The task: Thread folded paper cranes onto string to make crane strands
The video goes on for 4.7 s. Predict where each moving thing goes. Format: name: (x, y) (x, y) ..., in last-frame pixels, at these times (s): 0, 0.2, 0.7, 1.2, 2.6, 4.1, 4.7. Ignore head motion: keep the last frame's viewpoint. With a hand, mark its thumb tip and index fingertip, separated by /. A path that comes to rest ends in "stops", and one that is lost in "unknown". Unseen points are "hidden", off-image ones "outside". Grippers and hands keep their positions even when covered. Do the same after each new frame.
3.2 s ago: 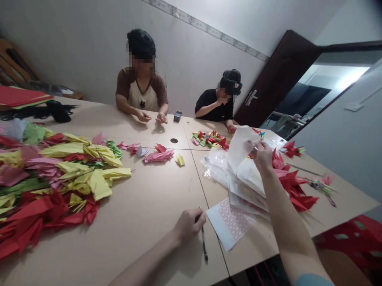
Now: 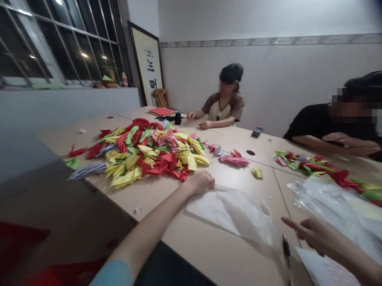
translucent plastic bag: (233, 213) (236, 211) (239, 219) (232, 221) stops
black pen: (287, 258) (287, 258) (302, 230) hidden hidden hidden hidden
yellow paper crane strand: hidden hidden hidden hidden (201, 154) (248, 157) (181, 130)
left hand: (213, 186)/(213, 188) (214, 185)/(223, 180) (224, 197)/(225, 195) (202, 172)/(205, 164) (200, 146)/(203, 152) (205, 165)/(209, 168) (213, 179)/(213, 181)
right hand: (278, 218)/(301, 243) (278, 242)/(303, 264) (296, 212)/(307, 232) (273, 208)/(275, 211) (265, 207)/(266, 204) (249, 152)/(248, 152) (187, 126)/(188, 126)

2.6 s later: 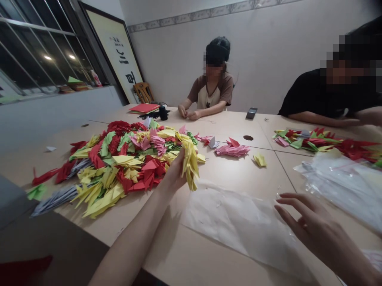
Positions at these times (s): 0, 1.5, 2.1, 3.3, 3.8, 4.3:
yellow paper crane strand: (189, 159) (249, 149) (162, 130) hidden hidden (224, 172)
left hand: (188, 147)/(193, 152) (198, 169)/(203, 171) (210, 183)/(211, 185) (203, 172)/(200, 178) stops
right hand: (278, 210)/(277, 203) (249, 144)/(248, 143) (170, 123)/(170, 123) unknown

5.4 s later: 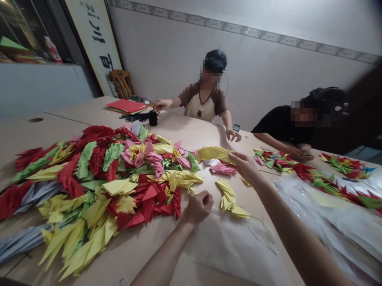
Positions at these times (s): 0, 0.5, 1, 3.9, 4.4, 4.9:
yellow paper crane strand: (214, 154) (315, 157) (277, 189) (252, 186) (245, 207) (245, 207)
yellow paper crane strand: (186, 178) (186, 178) (186, 178) (186, 178) (186, 178) (194, 177)
left hand: (210, 197)/(206, 205) (211, 196)/(207, 204) (210, 197)/(207, 204) (200, 183)/(206, 180) (201, 179)/(205, 178) unknown
right hand: (228, 154)/(223, 156) (332, 169)/(332, 172) (294, 198)/(296, 201) (252, 170)/(246, 174) (192, 180)/(194, 178) (199, 175)/(206, 179)

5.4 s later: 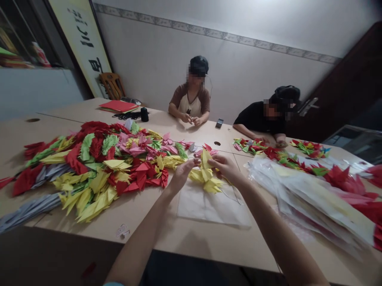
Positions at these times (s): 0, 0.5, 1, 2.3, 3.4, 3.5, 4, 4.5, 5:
yellow paper crane strand: (208, 173) (238, 184) (326, 236) (238, 209) (248, 217) (248, 217) (251, 218) (253, 226) (250, 226)
left hand: (195, 162)/(199, 163) (238, 146)/(228, 149) (317, 147)/(320, 158) (237, 200)/(238, 198) (237, 203)/(238, 202) (235, 197)/(235, 201) (233, 188)/(229, 193) (227, 184)/(226, 190) (204, 166)/(208, 170)
right hand: (207, 160)/(208, 164) (235, 169)/(228, 168) (296, 197)/(288, 197) (253, 194)/(247, 195) (248, 192)/(244, 194) (246, 193)/(243, 196) (242, 199)/(239, 202) (245, 202)/(243, 208) (246, 206)/(246, 210)

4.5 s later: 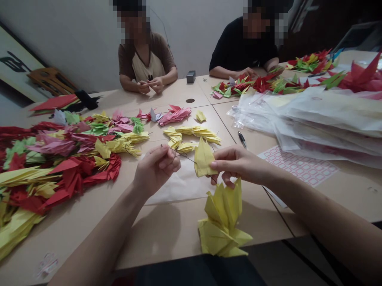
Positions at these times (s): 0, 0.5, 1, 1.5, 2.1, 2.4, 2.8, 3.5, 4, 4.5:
yellow paper crane strand: (222, 207) (224, 203) (214, 196) (194, 188) (193, 189) (195, 188) (195, 187) (198, 187) stops
left hand: (172, 146)/(172, 158) (146, 133)/(148, 137) (180, 154)/(185, 166) (205, 169)/(199, 158) (196, 160)/(196, 149) (193, 158)/(193, 149) (193, 162)/(186, 162) (196, 167)/(190, 172) (200, 179)/(192, 185) (192, 172)/(184, 174)
right hand: (209, 166)/(213, 175) (211, 171)/(215, 177) (207, 160)/(211, 158) (202, 170)/(208, 170) (204, 165)/(203, 163) (205, 159)/(202, 157) (209, 149)/(206, 153) (210, 151)/(208, 158) (211, 150)/(210, 157) (218, 150)/(213, 152)

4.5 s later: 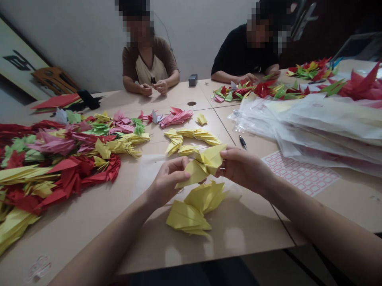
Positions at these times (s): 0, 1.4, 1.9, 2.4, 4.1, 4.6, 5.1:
yellow paper crane strand: (200, 193) (196, 194) (194, 194) (195, 193) (194, 204) (194, 203) (191, 201)
left hand: (194, 175)/(185, 177) (179, 158)/(181, 161) (180, 158)/(187, 156) (195, 163)/(192, 159) (205, 177)/(194, 181) (206, 188)/(194, 185) (195, 169)/(196, 169)
right hand: (220, 154)/(215, 156) (221, 151)/(227, 162) (214, 149)/(219, 158) (212, 150)/(215, 159) unknown

